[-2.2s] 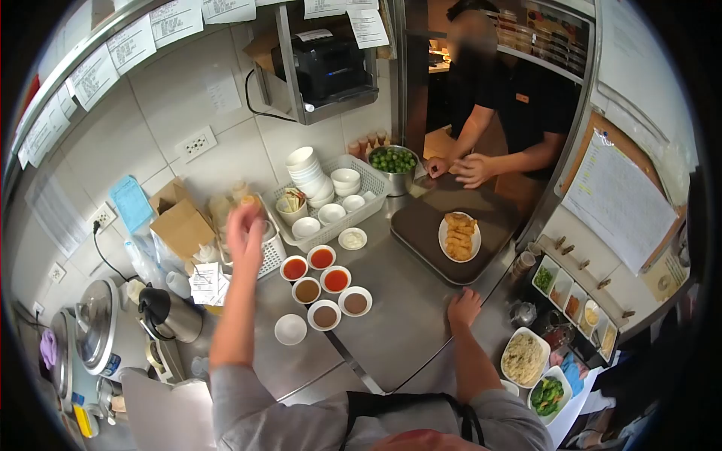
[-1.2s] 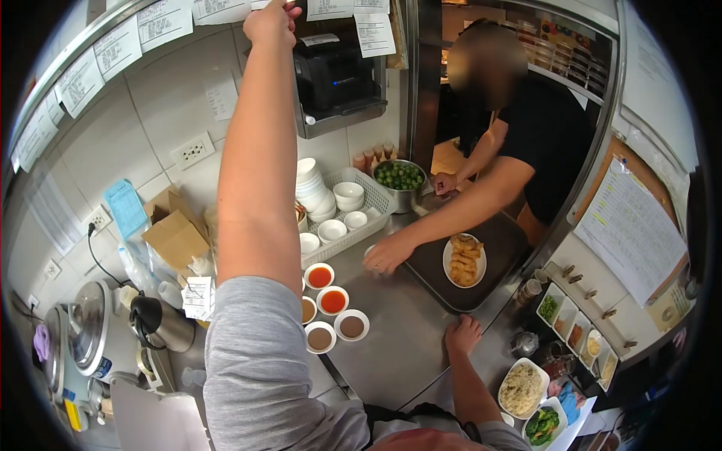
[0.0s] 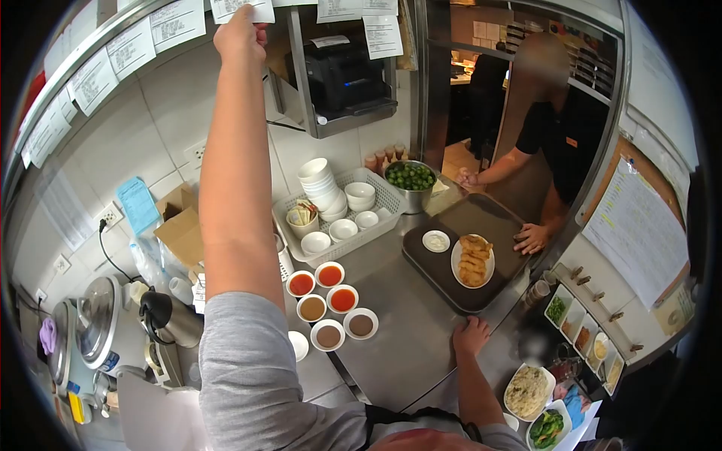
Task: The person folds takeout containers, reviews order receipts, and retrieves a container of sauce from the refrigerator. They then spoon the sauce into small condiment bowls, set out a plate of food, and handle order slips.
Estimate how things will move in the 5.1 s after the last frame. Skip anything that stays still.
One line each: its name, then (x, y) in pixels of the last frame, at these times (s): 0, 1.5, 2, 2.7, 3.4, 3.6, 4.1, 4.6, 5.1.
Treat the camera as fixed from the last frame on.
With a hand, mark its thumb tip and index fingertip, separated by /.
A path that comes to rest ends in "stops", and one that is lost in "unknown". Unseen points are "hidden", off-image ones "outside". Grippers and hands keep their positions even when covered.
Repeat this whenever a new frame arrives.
long white order receipt: (243, 9) (472, 189) (428, 337) (418, 356) stops
blue cleaning cloth: (574, 405) (574, 405) (574, 405) (574, 405) (574, 406) (579, 399) (557, 335) (463, 342) (575, 334)
left hand: (247, 6)/(243, 14) (453, 210)/(454, 203) (415, 346)/(421, 340) (403, 359)/(406, 344) stops
right hand: (464, 326)/(472, 319) (462, 306)/(470, 295) (435, 331)/(434, 327) (448, 343)/(454, 332) (573, 399)/(580, 397) (583, 403)/(585, 406) (584, 329)/(583, 326) (450, 340)/(450, 333) (594, 337)/(598, 332)

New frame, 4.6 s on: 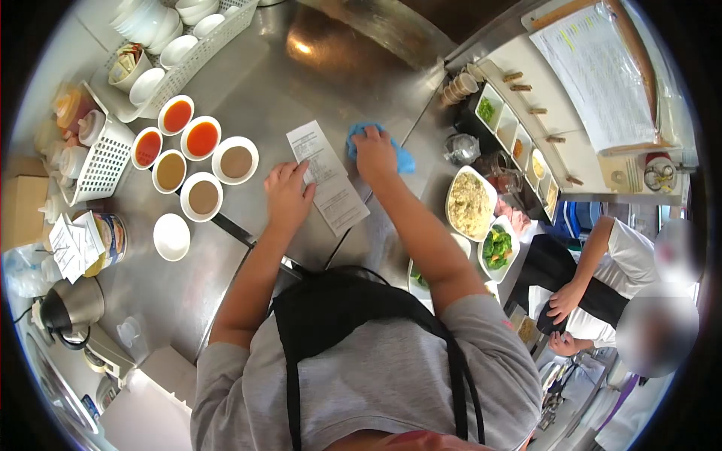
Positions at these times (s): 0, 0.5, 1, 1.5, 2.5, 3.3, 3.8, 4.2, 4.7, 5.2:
blue cleaning cloth: (381, 149) (537, 154) (519, 213) (522, 218) stops
right hand: (362, 148)/(359, 139) (555, 162)/(559, 158) (525, 213)/(525, 208) (404, 167)/(393, 156) (327, 179)/(321, 177) (392, 115)/(395, 108) stops

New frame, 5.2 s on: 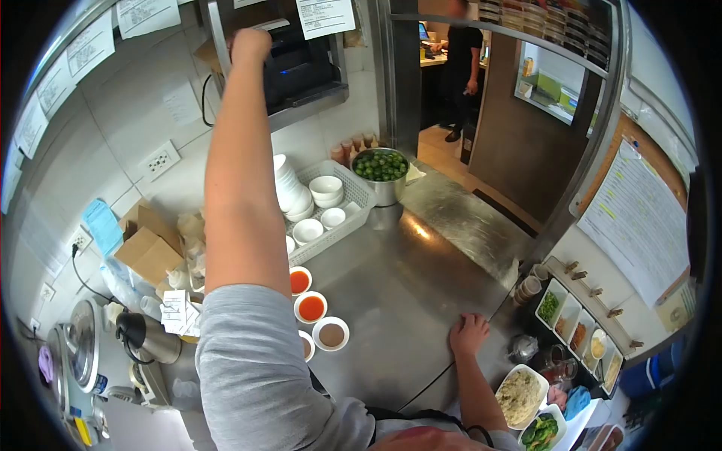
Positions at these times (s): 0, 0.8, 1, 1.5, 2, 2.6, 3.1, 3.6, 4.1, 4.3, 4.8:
small white order slip: hidden (218, 140) (86, 305) hidden hidden hidden hidden hidden hidden hidden outside
small white order slip: hidden hidden hidden hidden outside (132, 428) hidden hidden hidden hidden hidden
left hand: (263, 34)/(256, 33) (191, 153)/(194, 149) (72, 312)/(73, 301) unknown
right hand: (461, 325)/(465, 316) (461, 326)/(466, 317) (461, 325)/(466, 317) (305, 357)/(305, 333) unknown

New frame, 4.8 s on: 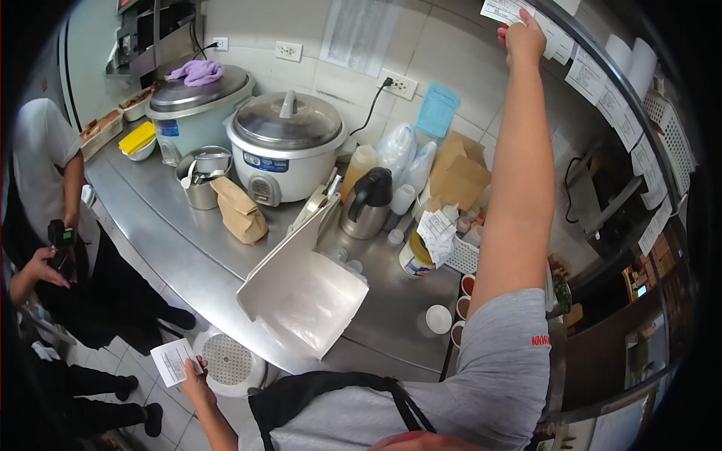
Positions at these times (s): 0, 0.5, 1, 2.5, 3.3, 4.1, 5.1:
small white order slip: (176, 362) (176, 359) (211, 327) hidden (143, 390) outside (61, 352)
small white order slip: (507, 10) (515, 11) hidden (534, 2) hidden hidden hidden
left hand: (186, 359)/(189, 354) (186, 358)/(190, 353) (233, 334)/(231, 323) (106, 17)/outside (162, 400)/(154, 377) outside unknown
right hand: (515, 28)/(520, 13) (525, 25)/(535, 15) (371, 279)/(380, 257) unknown

